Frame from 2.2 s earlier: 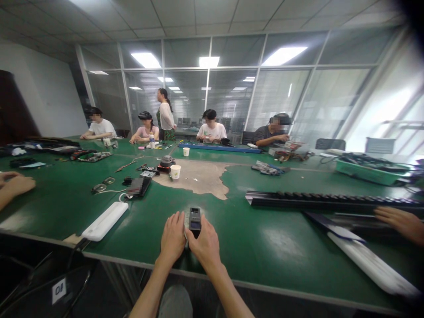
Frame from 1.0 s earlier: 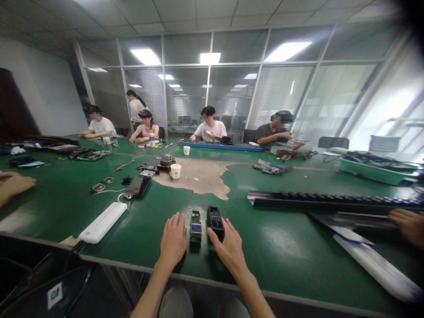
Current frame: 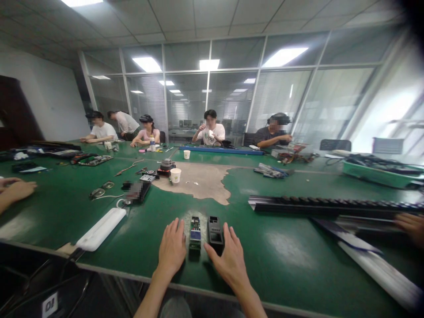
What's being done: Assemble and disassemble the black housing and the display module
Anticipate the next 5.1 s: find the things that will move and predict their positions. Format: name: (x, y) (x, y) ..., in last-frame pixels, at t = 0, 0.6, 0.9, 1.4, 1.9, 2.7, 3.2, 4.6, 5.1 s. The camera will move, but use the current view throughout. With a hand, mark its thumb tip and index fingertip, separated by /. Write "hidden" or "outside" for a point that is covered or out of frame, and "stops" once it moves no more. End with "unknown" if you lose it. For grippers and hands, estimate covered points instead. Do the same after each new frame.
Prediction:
black plastic housing: (215, 233) (216, 233) (207, 223) (195, 224) (195, 231) (199, 222) (223, 230) (222, 233) (221, 232)
right hand: (209, 244)/(226, 224) (213, 241)/(223, 226) (203, 231)/(214, 216) (191, 231)/(201, 216) (189, 244)/(204, 225) (197, 231)/(203, 215) (220, 238)/(228, 225) (216, 244)/(231, 226) (219, 240)/(228, 224)

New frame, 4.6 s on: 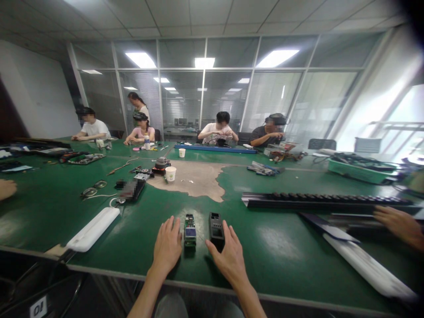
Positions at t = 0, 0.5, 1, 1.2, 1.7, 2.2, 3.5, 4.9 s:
black plastic housing: (216, 229) (215, 228) (192, 221) (190, 220) (189, 224) (189, 226) (213, 229) (215, 232)
right hand: (210, 240)/(224, 221) (213, 236)/(221, 220) (190, 229)/(199, 214) (186, 229)/(195, 213) (187, 234)/(195, 217) (186, 235)/(196, 218) (212, 237)/(220, 221) (212, 243)/(224, 222)

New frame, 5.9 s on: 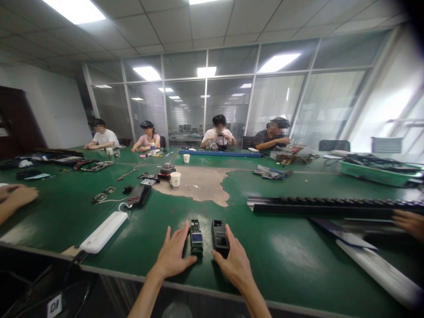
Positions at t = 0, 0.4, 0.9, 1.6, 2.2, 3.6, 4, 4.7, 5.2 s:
black plastic housing: (220, 237) (220, 237) (220, 235) (198, 225) (197, 225) (195, 230) (194, 233) (204, 227) (211, 222)
left hand: (196, 259)/(189, 222) (197, 258)/(188, 222) (182, 252)/(184, 220) (179, 247)/(178, 219) (179, 248)/(179, 219) (181, 246)/(184, 223) (180, 244)/(184, 223) (182, 243)/(186, 224) (181, 245)/(187, 226)
right hand: (218, 249)/(228, 225) (218, 249)/(228, 226) (218, 248)/(228, 228) (193, 231)/(204, 217) (193, 234)/(206, 217) (189, 238)/(200, 222) (189, 242)/(205, 225) unknown

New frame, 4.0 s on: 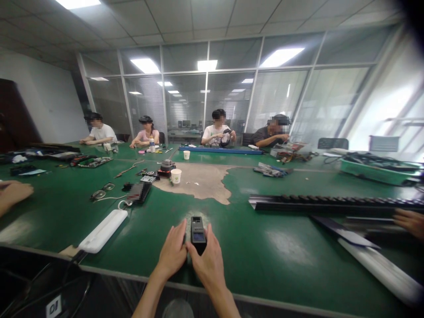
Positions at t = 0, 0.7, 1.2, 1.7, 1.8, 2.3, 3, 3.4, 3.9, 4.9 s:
black plastic housing: (197, 232) (207, 226) (215, 221) (222, 235) (222, 235) (223, 235) (224, 235) (202, 224) (196, 231) (196, 229)

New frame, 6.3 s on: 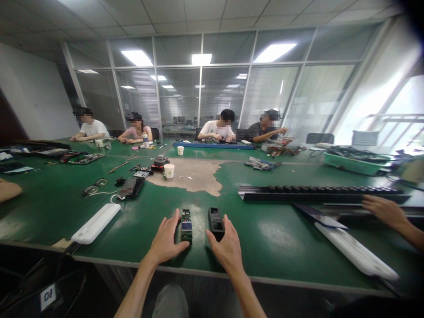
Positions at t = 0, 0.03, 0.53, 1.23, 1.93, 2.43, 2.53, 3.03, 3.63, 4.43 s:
black plastic housing: (215, 222) (215, 222) (215, 223) (200, 216) (185, 219) (186, 222) (186, 222) (186, 216) (208, 220) (199, 217)
left hand: (184, 242)/(180, 210) (185, 242)/(180, 210) (183, 241)/(177, 209) (173, 232)/(170, 208) (174, 230)/(169, 208) (172, 233)/(170, 208) (171, 233)/(170, 208) (172, 232)/(170, 208) (172, 233)/(170, 208) (173, 232)/(174, 210)
right hand: (210, 230)/(226, 215) (210, 230)/(226, 215) (209, 230)/(224, 216) (197, 224)/(202, 213) (181, 226)/(186, 217) (180, 232)/(195, 218) (179, 232)/(196, 216) (182, 221)/(189, 208) (204, 226)/(215, 215) (196, 222)/(203, 212)

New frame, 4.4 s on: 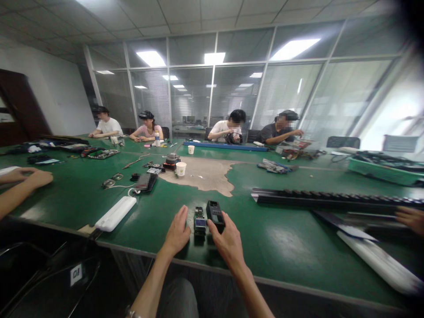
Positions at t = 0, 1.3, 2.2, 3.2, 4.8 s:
black plastic housing: (215, 216) (199, 220) (226, 218) (204, 214) (201, 212)
right hand: (212, 220)/(218, 211) (193, 229)/(208, 216) (221, 226)/(230, 219) (202, 217)/(210, 210) (198, 218)/(205, 209)

